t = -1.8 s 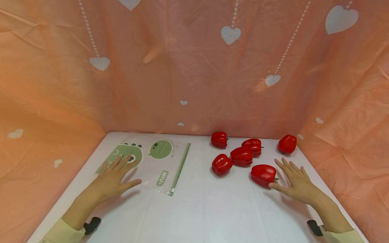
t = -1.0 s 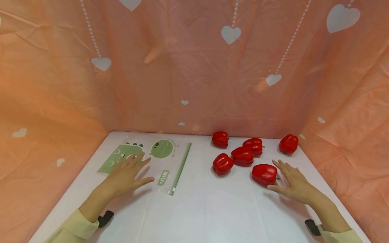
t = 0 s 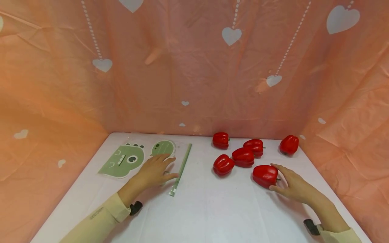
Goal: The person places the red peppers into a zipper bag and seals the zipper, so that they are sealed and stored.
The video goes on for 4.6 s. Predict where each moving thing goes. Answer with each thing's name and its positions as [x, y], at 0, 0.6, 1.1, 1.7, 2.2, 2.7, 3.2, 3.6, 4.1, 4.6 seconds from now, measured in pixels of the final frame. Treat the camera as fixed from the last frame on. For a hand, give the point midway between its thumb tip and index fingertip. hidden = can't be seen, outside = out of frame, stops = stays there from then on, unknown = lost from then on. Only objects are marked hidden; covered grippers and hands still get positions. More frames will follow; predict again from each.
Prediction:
red bell pepper: [265, 175] [265, 176] [262, 175] [255, 171] [243, 169] [229, 166] [215, 163] [204, 161] [192, 157] [189, 157]
right hand: [268, 178] [269, 179] [266, 178] [260, 174] [248, 171] [235, 169] [219, 166] [208, 163] [196, 160] [193, 159]

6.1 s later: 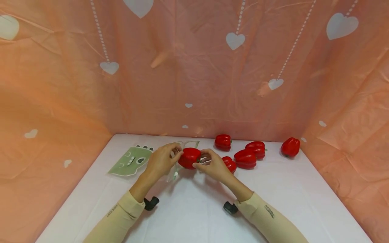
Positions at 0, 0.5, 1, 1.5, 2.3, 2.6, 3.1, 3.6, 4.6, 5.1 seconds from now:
red bell pepper: [190, 158] [186, 157] [185, 156] [178, 159] stops
right hand: [194, 159] [190, 157] [188, 156] [188, 156] [208, 163] [215, 162] [222, 161] [222, 164] [227, 167] [227, 168]

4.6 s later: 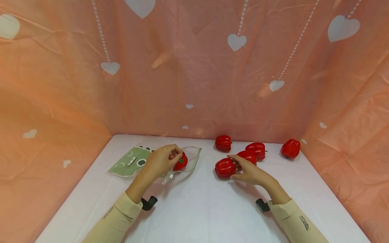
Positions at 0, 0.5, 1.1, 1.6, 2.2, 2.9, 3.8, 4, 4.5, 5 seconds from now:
red bell pepper: [226, 168] [223, 168] [216, 169] [204, 166] [197, 164] [193, 166] [189, 164] [188, 164] [187, 163] [186, 162]
right hand: [227, 168] [227, 169] [219, 170] [208, 167] [201, 165] [196, 166] [192, 164] [191, 163] [188, 162] [187, 162]

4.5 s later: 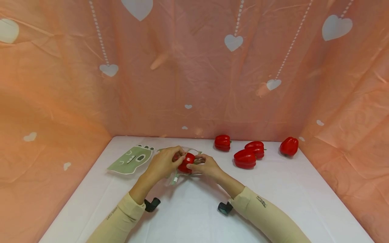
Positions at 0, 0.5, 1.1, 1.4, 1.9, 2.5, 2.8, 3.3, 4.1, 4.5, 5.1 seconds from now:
red bell pepper: [187, 163] [186, 162] [184, 155] stops
right hand: [188, 162] [187, 162] [186, 163] [190, 164] [203, 165] [222, 165] [229, 165] [240, 159] [246, 153] stops

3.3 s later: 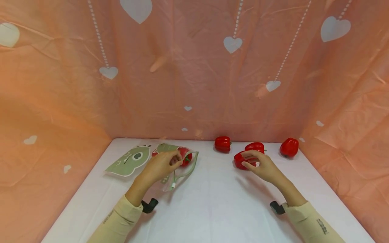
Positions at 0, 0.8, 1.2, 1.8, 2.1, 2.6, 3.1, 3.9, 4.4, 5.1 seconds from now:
red bell pepper: [245, 160] [245, 160] [245, 160] [245, 160] [244, 161] [244, 163] [241, 163] [222, 164] [212, 164] [200, 165]
right hand: [241, 161] [246, 154] [246, 154] [245, 156] [246, 159] [247, 162] [245, 162] [227, 164] [217, 164] [205, 164]

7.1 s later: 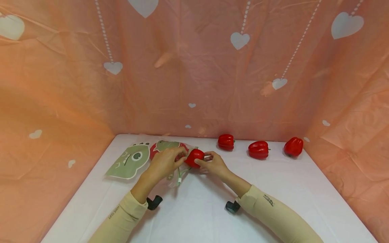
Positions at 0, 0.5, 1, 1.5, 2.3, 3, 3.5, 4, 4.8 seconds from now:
red bell pepper: [194, 159] [191, 160] [195, 157] [192, 158] [185, 158] [181, 164] [178, 164] [177, 165] [173, 167]
left hand: [184, 159] [184, 159] [183, 158] [184, 159] [183, 158] [182, 157] [182, 157] [182, 158] [176, 163]
right hand: [197, 159] [193, 159] [197, 156] [194, 157] [188, 158] [184, 165] [179, 165] [179, 167] [179, 171]

